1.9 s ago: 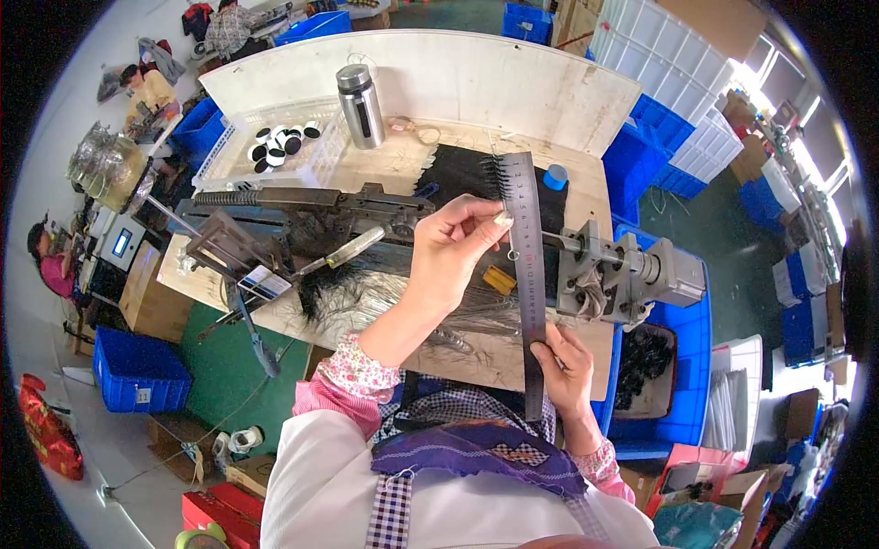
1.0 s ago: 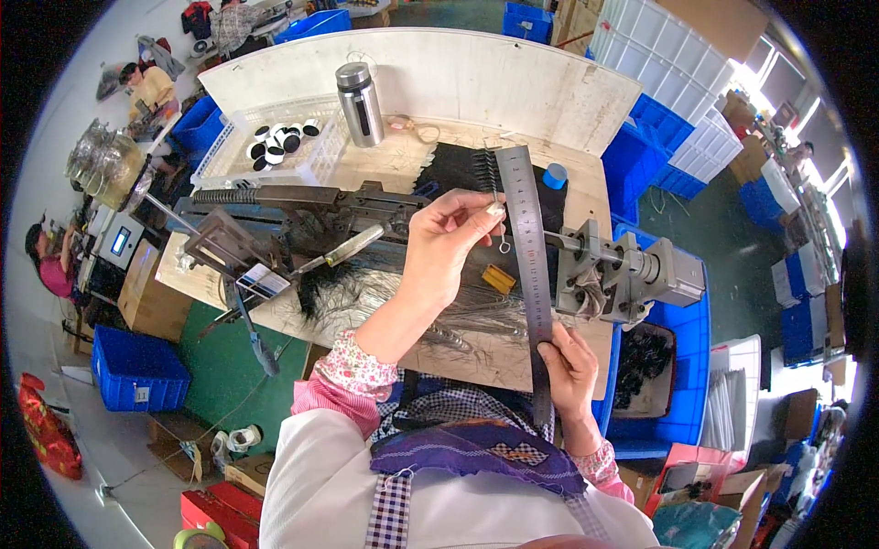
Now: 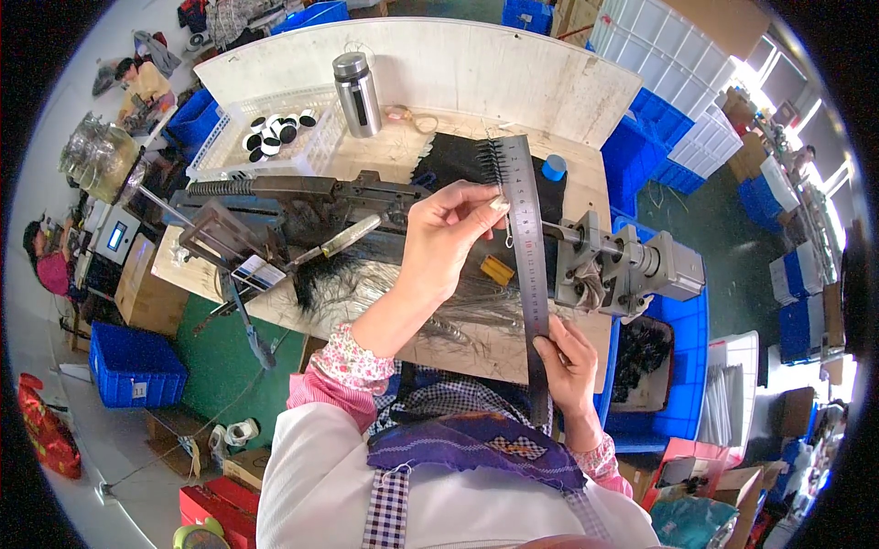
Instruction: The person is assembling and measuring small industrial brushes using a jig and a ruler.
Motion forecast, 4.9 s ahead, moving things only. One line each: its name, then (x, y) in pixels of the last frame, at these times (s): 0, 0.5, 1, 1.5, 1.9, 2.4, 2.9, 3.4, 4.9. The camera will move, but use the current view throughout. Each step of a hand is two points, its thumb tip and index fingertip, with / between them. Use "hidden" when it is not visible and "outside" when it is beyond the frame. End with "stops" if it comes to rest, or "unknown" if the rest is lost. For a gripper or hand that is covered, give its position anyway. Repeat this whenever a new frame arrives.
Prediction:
long steel ruler: (530, 264) (525, 261) (523, 262) (486, 313) (479, 317) (496, 337) stops
black twisted-wire brush: (497, 177) (493, 169) (494, 166) (461, 186) (506, 213) (570, 287) (584, 318) (587, 321) (664, 367)
left hand: (499, 207)/(503, 197) (497, 195)/(498, 185) (496, 195)/(497, 185) (464, 209)/(467, 194) (509, 247)/(510, 234) (556, 309)/(563, 302) (563, 330)/(574, 329) (568, 337)/(574, 337) (550, 387)/(566, 384)
right hand: (539, 341)/(547, 316) (531, 339)/(538, 311) (529, 340)/(534, 312) (541, 368)/(536, 344) (518, 342)/(516, 328) (598, 298)/(584, 284) (610, 295)/(590, 288) (609, 303)/(591, 301) (661, 372)/(667, 371)

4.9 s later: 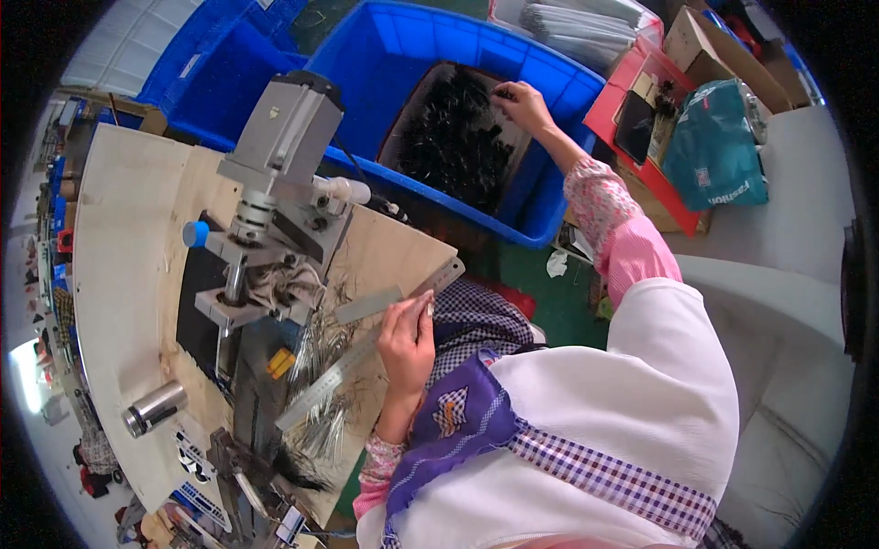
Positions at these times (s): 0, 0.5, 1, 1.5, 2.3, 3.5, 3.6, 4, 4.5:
long steel ruler: (368, 343) (370, 358) (364, 362) (366, 354) (355, 359) hidden hidden hidden hidden
small flat metal strip: (368, 305) (368, 305) (368, 305) (368, 305) (368, 305) (368, 305) (368, 305) (360, 308) (344, 325)
left hand: (427, 312)/(429, 294) (418, 316)/(421, 300) (423, 313)/(427, 296) (405, 319)/(412, 299) (360, 384)/(353, 362) (379, 434)/(362, 427) (357, 448)/(337, 447) (321, 438)/(298, 437) (352, 423)/(327, 416)
right hand: (491, 100)/(493, 90) (468, 123)/(464, 117) (618, 126)/(651, 121) (616, 127)/(649, 136) (402, 367)/(380, 347) (590, 213)/(593, 204) (577, 220)/(576, 209) (400, 285)/(388, 263) (381, 316)/(368, 299)

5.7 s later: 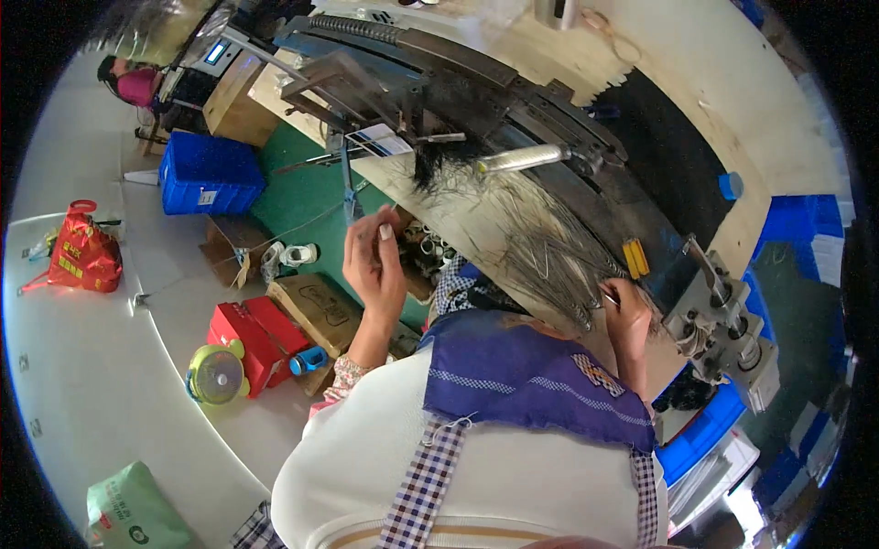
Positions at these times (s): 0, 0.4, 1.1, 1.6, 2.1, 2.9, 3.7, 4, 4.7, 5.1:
small flat metal strip: (608, 292) (603, 301) (705, 353) (720, 321) (674, 199) (617, 177) (636, 261) (644, 256) (647, 237) (638, 257)
yellow bristle jig: (635, 258) (635, 258) (635, 258) (635, 258) (635, 258) (635, 258) (629, 250) (632, 240) (622, 233) (627, 220)
white-wrapped clamp lever: (522, 159) (522, 159) (522, 159) (522, 159) (537, 165) (565, 176) (585, 213) stops
looped wire brush stem: hidden (579, 303) (651, 316) (677, 248) (661, 184) (632, 186) (649, 199) (656, 205) stops
bunch of black bristles: hidden hidden hidden hidden hidden hidden hidden (434, 148) (566, 152) (676, 232)
left hand: (382, 228)/(385, 209) (364, 207)/(323, 187) (418, 207)/(408, 169) (646, 235)/(650, 233) (635, 165)/(644, 163) (547, 134)/(597, 187) (424, 144)/(437, 161) (420, 145)/(439, 156) (561, 162)/(563, 189) (670, 234)/(661, 256)
right hand: (611, 296)/(611, 284) (607, 307)/(608, 293) (687, 344)/(693, 341) (698, 292)/(707, 292) (656, 201)/(660, 189) (621, 189)/(618, 173) (642, 276)/(641, 243) (640, 257)/(652, 243) (637, 243)/(651, 235) (626, 239)/(626, 235)

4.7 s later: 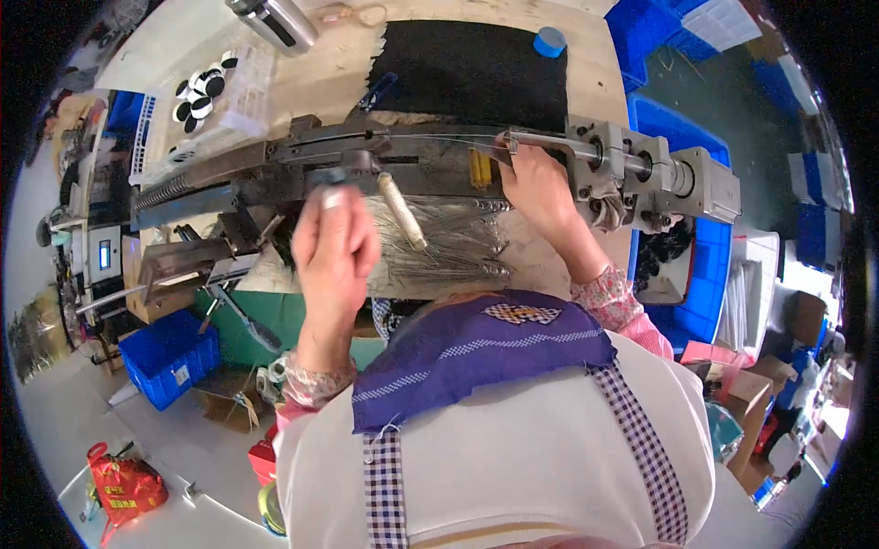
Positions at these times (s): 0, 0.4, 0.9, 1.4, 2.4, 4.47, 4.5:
small flat metal strip: (500, 155) (499, 183) (496, 226) (438, 101) (468, 74) (429, 132) (429, 132)
yellow bristle jig: (481, 167) (472, 156) (460, 139) (446, 121) (449, 136) (417, 140) (418, 140)
bunch of black bristles: (331, 178) (502, 139) (446, 132) (447, 122) (450, 134) (417, 137) (417, 137)
left hand: (333, 191)/(355, 208) (496, 146)/(505, 173) (450, 139)/(464, 158) (448, 132)/(466, 149) (386, 140)/(470, 119) (365, 153)/(433, 135) (364, 152)/(432, 134)
right hand: (499, 166)/(509, 147) (482, 174)/(482, 169) (523, 220)/(521, 210) (464, 114)/(455, 111) (487, 108)/(468, 68) (460, 128)/(451, 119) (461, 129)/(453, 120)

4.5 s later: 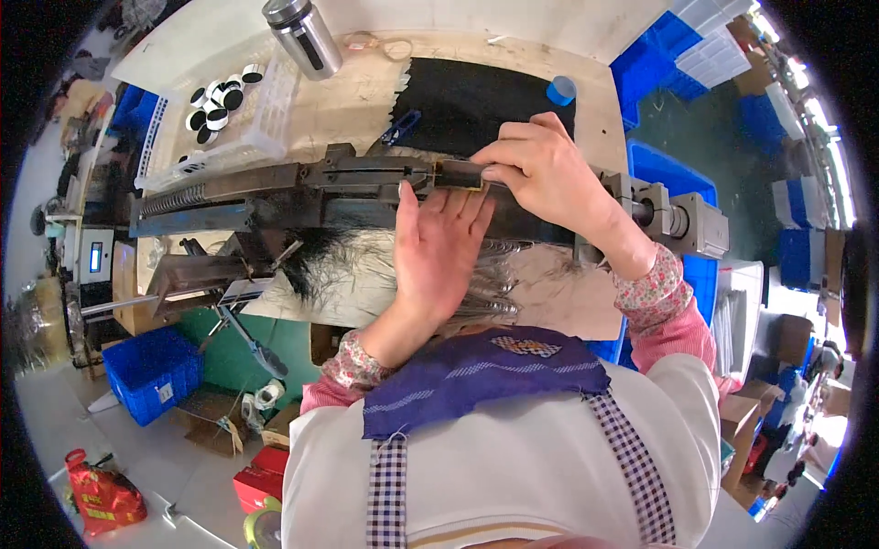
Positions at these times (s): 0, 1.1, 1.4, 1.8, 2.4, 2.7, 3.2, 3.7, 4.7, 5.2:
small flat metal strip: (463, 173) (472, 169) (466, 164) (467, 166) (465, 162) (468, 157) hidden hidden (562, 270) (491, 186)
yellow bristle jig: (457, 180) (456, 177) (459, 176) (459, 178) (460, 176) (450, 173) (463, 185) (503, 215) stops
looped wire brush stem: hidden hidden hidden hidden hidden hidden hidden hidden (499, 284) (408, 225)
left hand: (401, 186)/(465, 175) (393, 185)/(460, 171) (395, 184)/(461, 169) (391, 181)/(459, 170) (388, 186)/(459, 177) (381, 191)/(446, 184) (416, 179)/(449, 181) (453, 298)/(481, 266) (489, 307)/(496, 281) (439, 241)/(464, 262)
right hand: (492, 172)/(486, 163) (501, 172)/(490, 162) (496, 166)/(487, 156) (498, 169)/(486, 158) (492, 171)/(489, 158) (496, 190)/(481, 147) (500, 195)/(499, 177) (503, 270)/(497, 253) (550, 271)/(541, 252) (521, 190)/(508, 176)

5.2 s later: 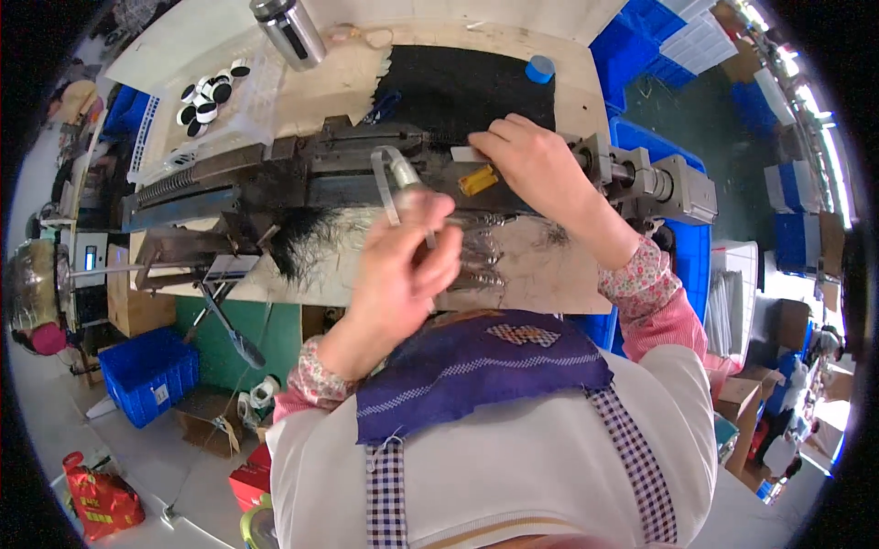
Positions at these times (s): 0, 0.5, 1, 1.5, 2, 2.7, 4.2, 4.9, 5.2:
small flat metal strip: (470, 154) (470, 90) (466, 121) (435, 141) (470, 211) (489, 171) (464, 119) (441, 126) (461, 112)
yellow bristle jig: (478, 180) (478, 180) (478, 180) (478, 180) (476, 180) (487, 184) (448, 141) (464, 155) (460, 162)
white-wrapped clamp lever: (411, 189) (321, 207) (332, 202) (345, 196) (403, 205) (403, 205) (403, 205) hidden hidden
looped wire brush stem: (448, 140) (452, 105) (455, 82) stops
looped wire brush stem: (385, 185) (499, 198) (432, 126) (423, 146) (448, 144) stops
bunch of black bristles: (439, 140) (437, 98) (448, 82) (448, 82) (448, 82) (448, 82) (448, 82) (448, 82) hidden
bunch of black bristles: hidden hidden hidden hidden hidden (272, 244) (449, 136) hidden hidden
left hand: (415, 197)/(440, 218) (490, 211)/(484, 211) (398, 134)/(407, 119) (329, 160)/(374, 174) (300, 240)/(317, 248) (274, 250)/(295, 248) (451, 147)/(466, 160) (401, 143)/(455, 129) (393, 150)/(456, 136)
right hand: (500, 157)/(486, 143) (486, 102)/(490, 93) (451, 131)/(451, 119) (429, 150)/(430, 136) (481, 199)/(464, 185) (497, 179)/(499, 166) (468, 136)/(456, 130) (446, 142)/(431, 123) (466, 130)/(457, 93)

